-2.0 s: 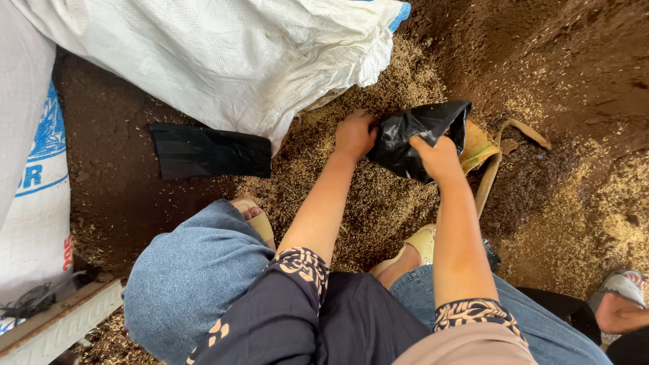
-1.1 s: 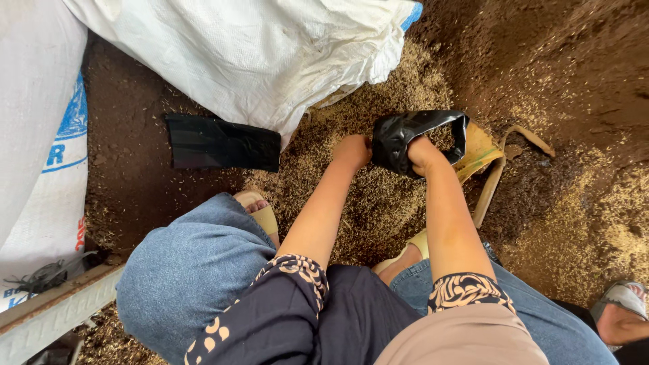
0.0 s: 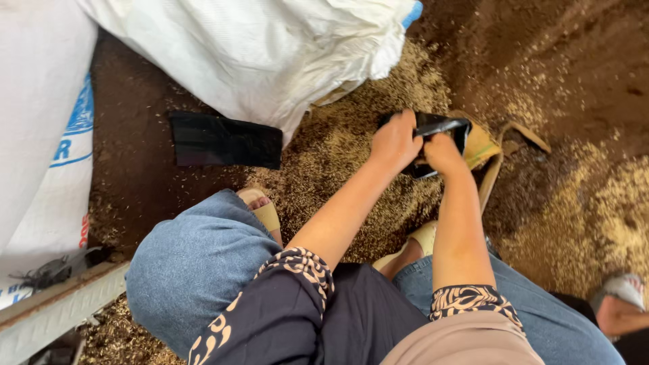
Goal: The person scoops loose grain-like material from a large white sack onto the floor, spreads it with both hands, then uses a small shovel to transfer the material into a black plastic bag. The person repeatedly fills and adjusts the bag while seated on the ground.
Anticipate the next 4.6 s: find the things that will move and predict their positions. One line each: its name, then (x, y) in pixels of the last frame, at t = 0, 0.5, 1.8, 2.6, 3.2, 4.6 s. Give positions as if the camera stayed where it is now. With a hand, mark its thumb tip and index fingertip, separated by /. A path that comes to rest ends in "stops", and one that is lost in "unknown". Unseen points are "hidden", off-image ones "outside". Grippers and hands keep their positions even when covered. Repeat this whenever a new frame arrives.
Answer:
black plastic planting bag: (430, 140) (426, 141) (400, 132) (400, 132) (400, 132) (384, 124)
yellow plastic scoop: (479, 142) (479, 142) (475, 113) (437, 88) (436, 95) (419, 98)
left hand: (417, 137)/(411, 128) (418, 106)/(416, 108) (335, 121)/(327, 110) (395, 74)/(388, 80) (419, 82)/(406, 91) (363, 134)/(357, 140)
right hand: (425, 142)/(418, 140) (443, 147)/(444, 147) (476, 138)/(513, 117) (438, 104)/(463, 81) (437, 105)/(453, 96) (431, 118)/(471, 97)

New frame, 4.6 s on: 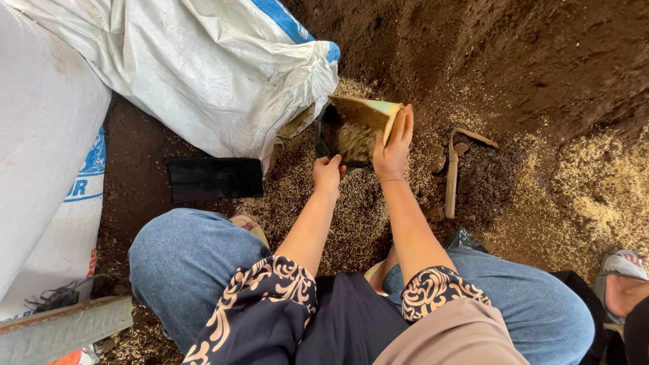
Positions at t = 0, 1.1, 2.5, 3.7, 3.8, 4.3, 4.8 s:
black plastic planting bag: (347, 140) (345, 141) (359, 141) (368, 156) (370, 161) (371, 167) (365, 173)
yellow plastic scoop: (365, 114) (428, 151) stops
left hand: (337, 155)/(334, 161) (335, 152)/(330, 161) (329, 153)/(317, 147) (376, 167)/(371, 169) (353, 141)/(353, 146) (348, 139)/(339, 148) (336, 160)/(335, 157)
right hand: (382, 128)/(404, 105) (377, 132)/(384, 135) (389, 140)/(398, 130) (364, 174)/(362, 164) (360, 177)/(359, 163) (379, 114)/(376, 114) (360, 147)/(366, 146)

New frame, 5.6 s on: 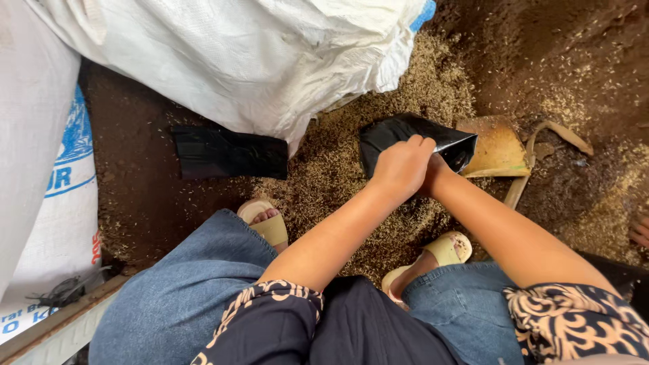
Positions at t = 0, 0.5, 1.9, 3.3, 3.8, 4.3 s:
black plastic planting bag: (414, 146) (420, 149) (394, 152) (387, 186) (400, 155) (398, 151)
left hand: (422, 157)/(424, 151) (407, 121)/(401, 117) (368, 157)/(357, 147) (413, 169)/(412, 166) (380, 116)/(381, 120) (362, 126)/(363, 119)
right hand: (404, 176)/(398, 162) (398, 154)/(396, 142) (428, 136)/(437, 129) (387, 198)/(390, 184) (408, 159)/(400, 152) (454, 124)/(446, 115)

